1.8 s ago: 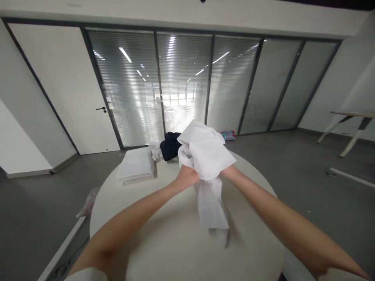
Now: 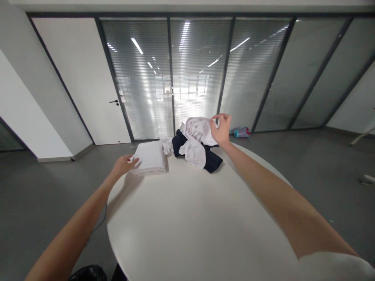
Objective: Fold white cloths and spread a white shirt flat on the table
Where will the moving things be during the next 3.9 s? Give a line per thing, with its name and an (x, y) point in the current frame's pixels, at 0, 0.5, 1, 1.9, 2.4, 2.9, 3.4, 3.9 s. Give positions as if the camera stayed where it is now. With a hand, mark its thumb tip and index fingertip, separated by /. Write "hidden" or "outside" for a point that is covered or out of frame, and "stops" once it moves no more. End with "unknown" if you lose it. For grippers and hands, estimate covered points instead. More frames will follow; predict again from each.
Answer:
white shirt: (149, 155) (147, 152) (155, 143) (203, 199) (199, 199) (202, 200) (205, 200) (202, 194)
left hand: (141, 159)/(135, 159) (142, 151)/(138, 150) (143, 163)/(137, 159) (169, 200)/(172, 196) (183, 191)/(192, 195) (105, 175)/(107, 176) (201, 216)/(203, 202) (195, 190)/(193, 190)
right hand: (211, 121)/(211, 120) (148, 172)/(149, 152) (166, 137)/(164, 134) (249, 203)/(243, 194) (215, 196)/(208, 199) (308, 175)/(304, 183) (218, 198)/(210, 183) (211, 170)/(203, 163)

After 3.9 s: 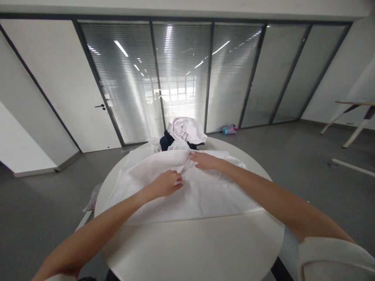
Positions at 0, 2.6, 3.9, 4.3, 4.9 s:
white shirt: (190, 189) (217, 155) hidden (178, 142) (176, 140)
left hand: (181, 185)/(181, 184) (187, 156)/(188, 155) (144, 158)/(146, 158) (140, 173)/(139, 165) (136, 171)/(137, 173)
right hand: (197, 165)/(190, 159) (238, 133)/(237, 122) unknown

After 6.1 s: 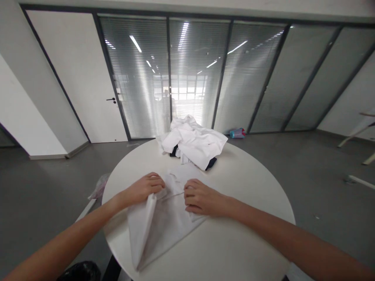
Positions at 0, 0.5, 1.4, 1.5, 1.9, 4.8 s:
white collared shirt: (170, 211) (183, 206) (185, 205) (187, 197) (192, 220) (150, 151)
dark navy garment: (175, 151) (175, 151) (175, 151) (175, 151) (175, 151) (169, 171)
right hand: (186, 212)/(187, 208) (259, 209)/(257, 213) (186, 165)/(189, 167) (190, 152)/(193, 153) (171, 181)/(167, 173) (167, 144)/(171, 141)

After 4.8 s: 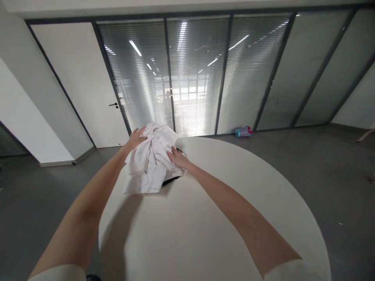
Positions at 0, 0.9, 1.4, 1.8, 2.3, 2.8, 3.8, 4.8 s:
dark navy garment: (171, 180) (184, 146) stops
left hand: (148, 136)/(147, 128) (171, 152)/(169, 143) (176, 169)/(177, 161) (178, 170)/(178, 161) (179, 173)/(181, 162) (181, 173)/(182, 164) (200, 214)/(209, 191) (200, 228)/(207, 199)
right hand: (168, 151)/(172, 147) (217, 173)/(214, 175) (226, 164)/(225, 170) (228, 163)/(225, 167) (227, 166)/(223, 169) (227, 166)/(224, 170) (223, 206)/(209, 186) unknown

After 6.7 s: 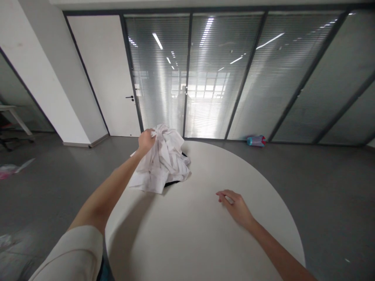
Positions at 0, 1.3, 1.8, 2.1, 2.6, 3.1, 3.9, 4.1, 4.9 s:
white collared shirt: hidden (213, 234) (195, 209) (206, 197) (206, 204) (205, 199) (216, 201) (214, 201) (223, 203)
right hand: (220, 194)/(216, 196) (236, 194)/(231, 191) (257, 161)/(258, 163) unknown

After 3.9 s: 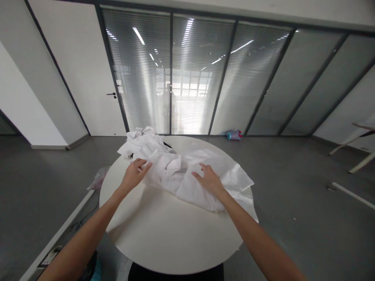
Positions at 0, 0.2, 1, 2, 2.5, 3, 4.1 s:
white collared shirt: (193, 176) (192, 176) (198, 178) (200, 118) (214, 118) (192, 208) (182, 200)
left hand: (150, 164)/(149, 166) (141, 171)/(140, 168) (154, 176)/(155, 178) (110, 51)/(122, 65) outside (166, 152)/(165, 149) (129, 165)/(126, 158)
right hand: (193, 173)/(198, 165) (184, 182)/(180, 176) (251, 174)/(245, 175) (364, 65)/(327, 73) unknown

